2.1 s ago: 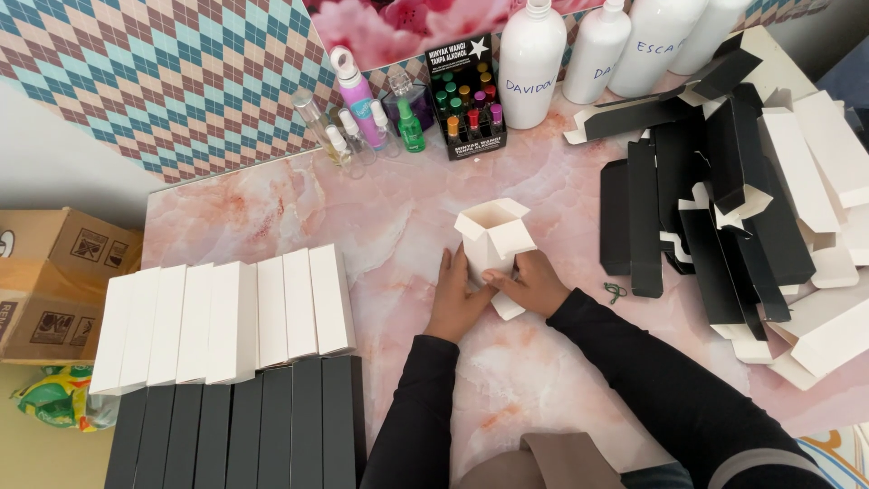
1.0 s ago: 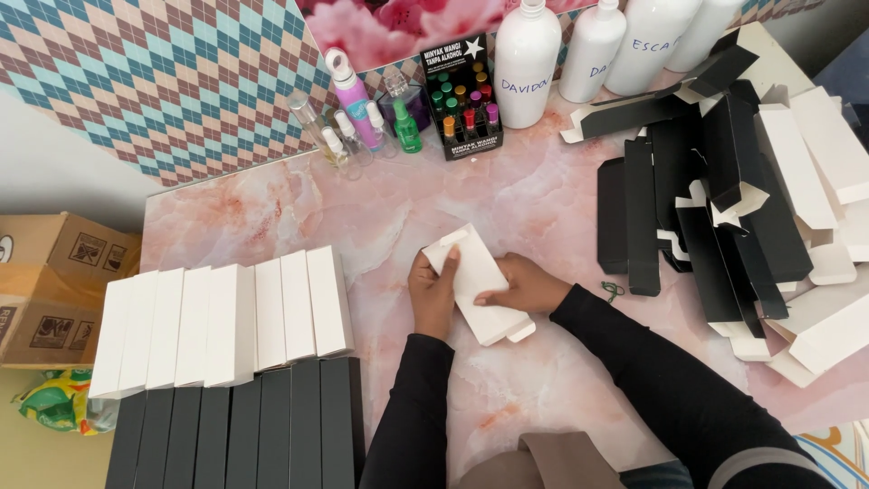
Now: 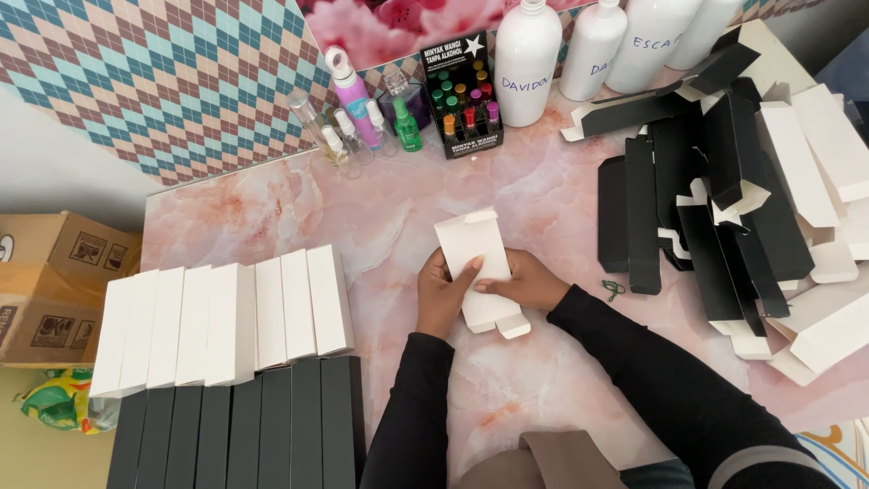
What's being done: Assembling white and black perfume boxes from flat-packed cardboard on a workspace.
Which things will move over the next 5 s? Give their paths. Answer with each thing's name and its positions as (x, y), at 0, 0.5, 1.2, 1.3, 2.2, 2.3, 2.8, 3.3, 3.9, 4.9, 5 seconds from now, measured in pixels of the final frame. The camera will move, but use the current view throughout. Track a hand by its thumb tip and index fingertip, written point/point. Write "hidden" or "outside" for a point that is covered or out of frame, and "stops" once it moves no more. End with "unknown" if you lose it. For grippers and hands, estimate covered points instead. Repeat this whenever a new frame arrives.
white cardboard perfume box: (479, 269) (481, 238) (478, 250) (480, 253) (487, 265) (491, 265) (498, 270) (464, 252) (458, 256) (489, 275) (489, 279)
left hand: (480, 256)/(469, 254) (480, 262)/(470, 254) (499, 283)/(483, 251) (502, 283)/(488, 263) (491, 268)/(482, 254) (495, 269)/(486, 257) (503, 277)/(494, 262) (472, 254)/(464, 247) (480, 266)/(464, 238) (486, 303)/(467, 268) (489, 308)/(472, 272)
right hand: (476, 283)/(472, 271) (480, 267)/(481, 240) (484, 269)/(488, 252) (487, 264)/(497, 256) (515, 229)/(508, 248) (517, 227)/(516, 249) (537, 221)/(523, 239) (503, 240)/(506, 264) (493, 260)/(479, 240) (500, 295)/(499, 255) (498, 303)/(493, 266)

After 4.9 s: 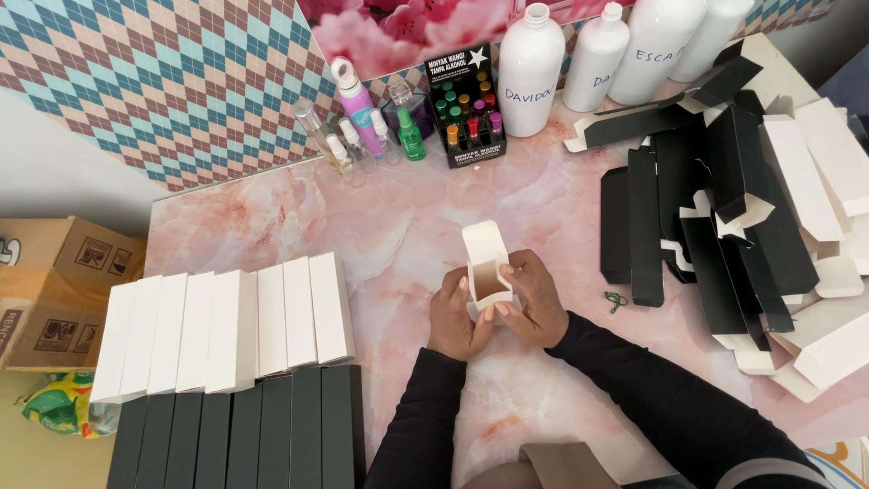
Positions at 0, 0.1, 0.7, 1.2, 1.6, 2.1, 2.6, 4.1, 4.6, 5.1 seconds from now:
white cardboard perfume box: (490, 284) (491, 287) (492, 291) (491, 292) (469, 279) (473, 227) (486, 266) (479, 291) stops
left hand: (488, 312)/(468, 276) (491, 317)/(474, 281) (489, 309)/(476, 281) (494, 314)/(482, 299) (467, 293)/(454, 273) (451, 262)/(407, 252) (479, 292)/(445, 252) (474, 315)/(469, 285) (480, 318)/(455, 291) (478, 317)/(470, 301)
right hand: (501, 304)/(501, 264) (500, 311)/(495, 275) (492, 302)/(512, 276) (506, 303)/(493, 293) (482, 311)/(489, 279) (483, 268)/(488, 227) (481, 289)/(485, 246) (492, 311)/(481, 271) (490, 307)/(487, 291) (489, 309)/(480, 296)

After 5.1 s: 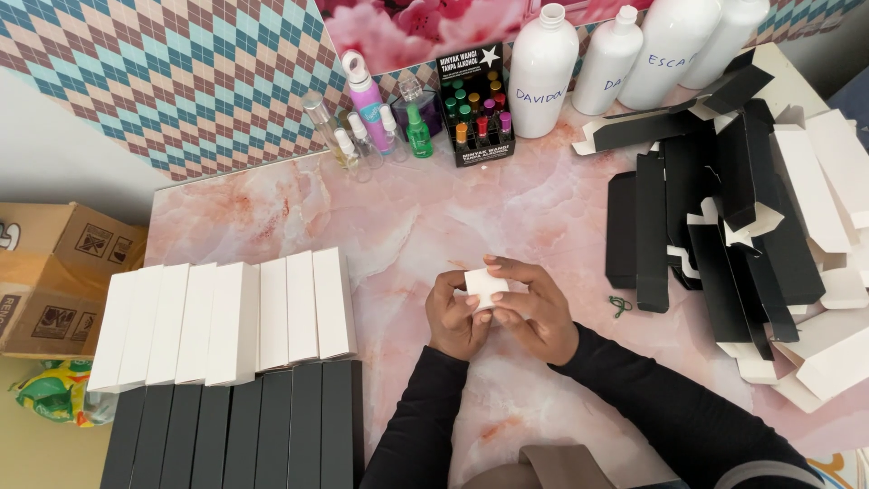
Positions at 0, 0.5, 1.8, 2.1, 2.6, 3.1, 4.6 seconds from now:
white cardboard perfume box: (487, 292) (505, 286) (487, 316) (480, 304) (504, 305) (482, 282) (495, 299)
left hand: (485, 318)/(477, 302) (499, 282)/(484, 241) (473, 269)/(478, 250) (449, 262)/(449, 235) (486, 278)/(481, 242) (461, 263)/(465, 235) (511, 302)/(501, 259)
right hand: (498, 310)/(490, 297) (511, 256)/(519, 216) (502, 257)/(492, 244) (485, 336)/(487, 229) (507, 251)/(501, 240) (486, 332)/(500, 220) (519, 241)/(516, 247)

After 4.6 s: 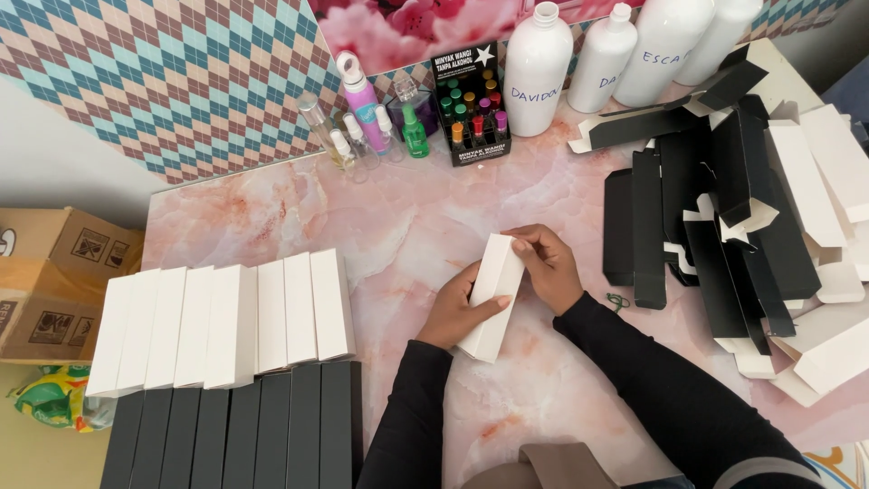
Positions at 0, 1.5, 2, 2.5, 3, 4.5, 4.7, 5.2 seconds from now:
white cardboard perfume box: (493, 297) (480, 283) (494, 292) (485, 285) (483, 285) (482, 282) (493, 289) (511, 268)
left hand: (509, 301)/(498, 257) (462, 258)/(474, 232) (485, 269)/(492, 241) (471, 262)/(479, 237) (467, 261)/(476, 238) (473, 266)/(471, 233) (502, 283)/(487, 241) (513, 326)/(497, 272)
right hand: (517, 240)/(514, 245) (483, 303)/(507, 214) (504, 255)/(519, 237) (499, 264)/(493, 261) (495, 273)/(499, 261) (490, 277)/(485, 231) (507, 254)/(514, 209) (529, 239)/(528, 216)

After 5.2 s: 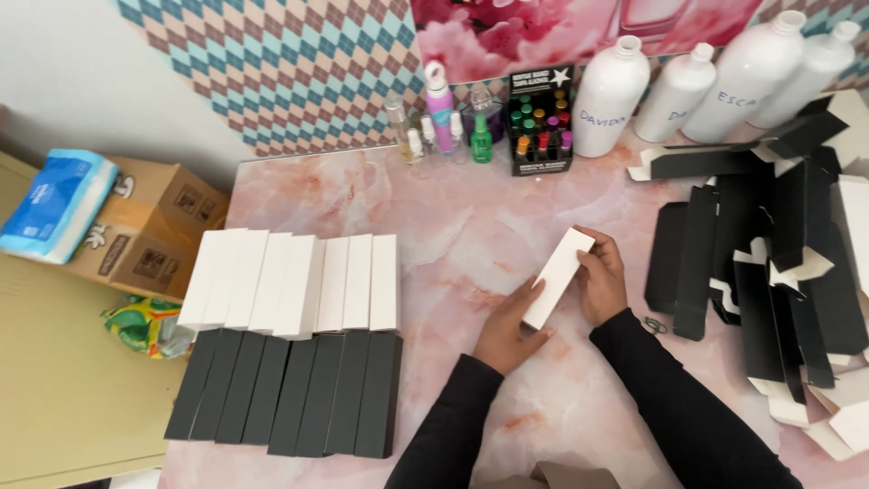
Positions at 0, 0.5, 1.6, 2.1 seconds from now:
white cardboard perfume box: (558, 278) (459, 300) (312, 283) (300, 285)
left hand: (551, 333)/(544, 280) (458, 360)/(453, 316) (339, 327)/(314, 297) (382, 336)/(364, 298)
right hand: (577, 255)/(580, 233) (482, 267)/(480, 247) (325, 248)/(324, 233) (361, 302)/(353, 272)

